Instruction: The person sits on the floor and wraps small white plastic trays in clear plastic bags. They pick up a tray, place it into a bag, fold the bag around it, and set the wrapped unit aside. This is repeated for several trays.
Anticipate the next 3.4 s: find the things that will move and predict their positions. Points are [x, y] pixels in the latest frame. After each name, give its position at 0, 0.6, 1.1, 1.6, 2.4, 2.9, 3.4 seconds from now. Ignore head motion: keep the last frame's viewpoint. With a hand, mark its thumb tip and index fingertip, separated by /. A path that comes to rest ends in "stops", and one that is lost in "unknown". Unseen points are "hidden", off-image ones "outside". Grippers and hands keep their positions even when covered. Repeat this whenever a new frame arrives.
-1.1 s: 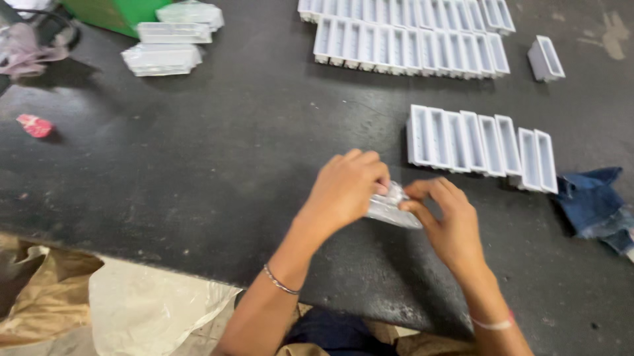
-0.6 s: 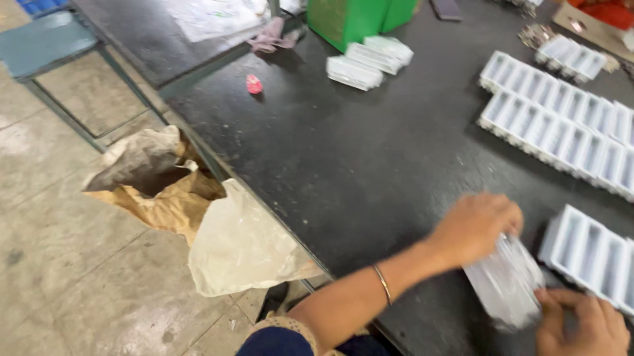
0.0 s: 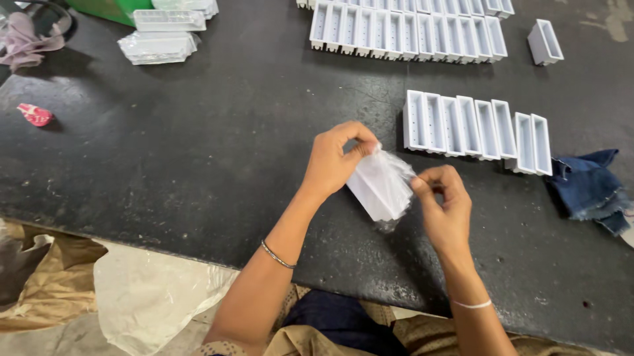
clear plastic bag of white plastic strips: [380, 186] [375, 185] [378, 200] [375, 199] [377, 166] [366, 141] [374, 161]
left hand: [377, 147]/[372, 145] [379, 147]/[381, 144] [383, 154]/[382, 152] [379, 151]/[379, 154] [349, 117]/[343, 112] [362, 126]/[361, 115] [371, 132]/[375, 129]
right hand: [415, 179]/[420, 182] [381, 164]/[393, 152] [406, 189]/[405, 187] [427, 192]/[419, 175] [405, 174]/[396, 116] [416, 159]/[438, 94] [392, 160]/[399, 139]

